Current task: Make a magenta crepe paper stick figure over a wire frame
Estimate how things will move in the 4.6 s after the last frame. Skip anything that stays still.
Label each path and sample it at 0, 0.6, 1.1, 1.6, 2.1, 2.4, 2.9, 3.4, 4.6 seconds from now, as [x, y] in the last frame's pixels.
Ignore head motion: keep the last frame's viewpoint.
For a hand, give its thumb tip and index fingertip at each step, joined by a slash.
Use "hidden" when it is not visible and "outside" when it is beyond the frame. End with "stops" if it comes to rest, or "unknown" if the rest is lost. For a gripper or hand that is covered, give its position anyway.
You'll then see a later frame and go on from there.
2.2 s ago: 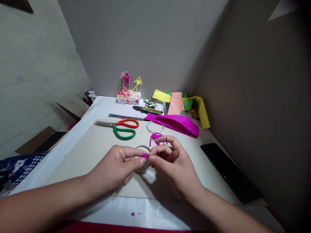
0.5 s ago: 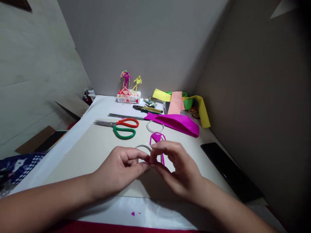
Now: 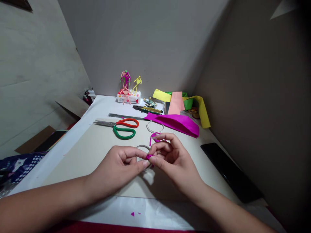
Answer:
small magenta crepe paper piece: [149, 157] [148, 158] [150, 161] [147, 159] [146, 170] [148, 170] [146, 168] [149, 157] [148, 154]
left hand: [150, 161]/[150, 163] [151, 159]/[151, 161] [149, 159]/[149, 164] [147, 160]/[148, 163] [145, 167]/[143, 176] [148, 170]/[147, 180] [148, 167]/[144, 175] [152, 159]/[150, 166] [147, 160]/[149, 166]
right hand: [151, 156]/[157, 139] [152, 156]/[159, 142] [152, 158]/[160, 144] [153, 165]/[160, 152] [153, 168]/[160, 156] [149, 169]/[162, 146] [149, 166]/[165, 148] [159, 151]/[167, 140] [155, 157]/[152, 158]

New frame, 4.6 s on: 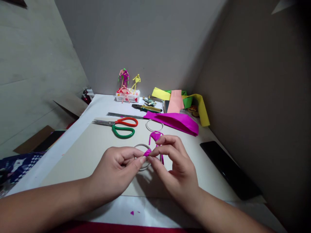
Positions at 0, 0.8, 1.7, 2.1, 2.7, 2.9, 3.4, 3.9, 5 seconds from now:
small magenta crepe paper piece: [147, 153] [148, 156] [150, 157] [147, 155] [143, 163] [145, 163] [147, 155] stops
left hand: [146, 159]/[148, 166] [146, 159]/[145, 169] [147, 160]/[145, 171] [145, 161]/[143, 170] [143, 164]/[142, 172] [148, 162]/[142, 173] [148, 154]/[144, 167] [145, 158]/[143, 168] [141, 163]/[148, 158]
right hand: [154, 156]/[151, 157] [156, 159]/[151, 159] [158, 160]/[150, 154] [158, 157]/[150, 160] [156, 161]/[146, 162] [153, 163]/[147, 163] [155, 154]/[150, 154] [153, 157]/[149, 159] [155, 156]/[152, 161]

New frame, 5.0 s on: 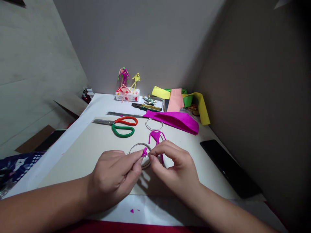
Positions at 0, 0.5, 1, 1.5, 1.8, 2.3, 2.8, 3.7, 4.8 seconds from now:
left hand: [140, 162]/[146, 157] [144, 151]/[148, 154] [147, 155]/[147, 168] [146, 161]/[147, 176] [144, 159]/[141, 177] [144, 154]/[133, 174] [144, 156]/[148, 147] [146, 157]/[147, 157] [148, 164]/[150, 168]
right hand: [154, 155]/[150, 160] [150, 150]/[146, 146] [148, 153]/[150, 151] [147, 159]/[148, 161] [146, 158]/[146, 160] [145, 157]/[148, 156] [151, 152]/[151, 153] [148, 153]/[150, 156] [147, 156]/[150, 156]

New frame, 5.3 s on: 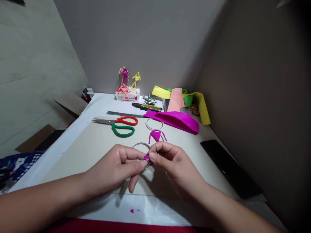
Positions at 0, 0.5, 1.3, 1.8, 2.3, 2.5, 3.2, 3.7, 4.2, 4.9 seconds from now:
small magenta crepe paper piece: [147, 158] [145, 156] [146, 166] [144, 165] [145, 156] [144, 157] [147, 156] [148, 155] [147, 153] [145, 157]
left hand: [149, 162]/[149, 175] [147, 159]/[153, 166] [146, 166]/[150, 180] [147, 164]/[145, 179] [145, 158]/[141, 171] [147, 158]/[139, 172] [143, 162]/[152, 164] [148, 158]/[153, 165] [149, 156]/[151, 164] [145, 161]/[150, 167]
right hand: [148, 154]/[150, 156] [154, 163]/[145, 162] [147, 158]/[149, 163] [151, 163]/[146, 167] [145, 160]/[141, 155] [149, 161]/[141, 155] [153, 160]/[149, 161] [152, 157]/[151, 164] [149, 156]/[152, 159] [149, 157]/[148, 161]

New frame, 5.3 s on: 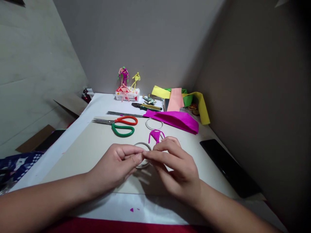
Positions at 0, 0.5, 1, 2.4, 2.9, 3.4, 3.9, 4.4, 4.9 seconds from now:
small magenta crepe paper piece: [146, 157] [147, 157] [147, 153] [145, 155] [136, 147] [128, 140] [121, 133] [124, 145] [130, 156]
white tape roll: [141, 155] [141, 155] [141, 155] [141, 155] [141, 155] [138, 155] [145, 137] [137, 142] [137, 149]
left hand: [148, 156]/[151, 161] [149, 157]/[141, 169] [149, 157]/[151, 163] [147, 156]/[147, 162] [149, 154]/[144, 167] [138, 136]/[138, 142] [122, 127]/[120, 136] [126, 143]/[133, 151] [130, 160]/[130, 169]
right hand: [155, 158]/[144, 155] [150, 158]/[143, 158] [150, 153]/[146, 152] [146, 159]/[141, 149] [149, 157]/[142, 155] [142, 162]/[141, 160] [152, 152]/[145, 152] [148, 156]/[138, 156] [154, 149]/[151, 146]

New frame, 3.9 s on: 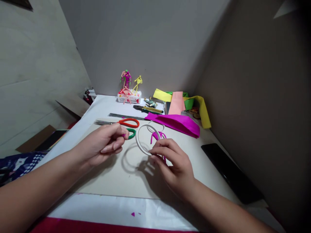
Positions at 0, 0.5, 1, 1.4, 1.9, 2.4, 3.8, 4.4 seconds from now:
small magenta crepe paper piece: [124, 136] [128, 149] [133, 160] hidden hidden hidden hidden hidden
white tape roll: [149, 140] [140, 146] [140, 152] [142, 152] [141, 153] [144, 161] [133, 174] [137, 168]
left hand: [126, 130]/[124, 139] [130, 147]/[136, 154] [133, 164]/[133, 173] [133, 165]/[137, 173] [133, 169]/[134, 176] [143, 172]/[126, 177] [150, 162]/[137, 181] [149, 165]/[135, 177]
right hand: [155, 156]/[148, 155] [151, 160]/[141, 160] [157, 153]/[154, 150] [157, 151]/[156, 139] [154, 158]/[158, 151] [152, 157]/[151, 153] [153, 161]/[146, 165] [154, 162]/[145, 161]

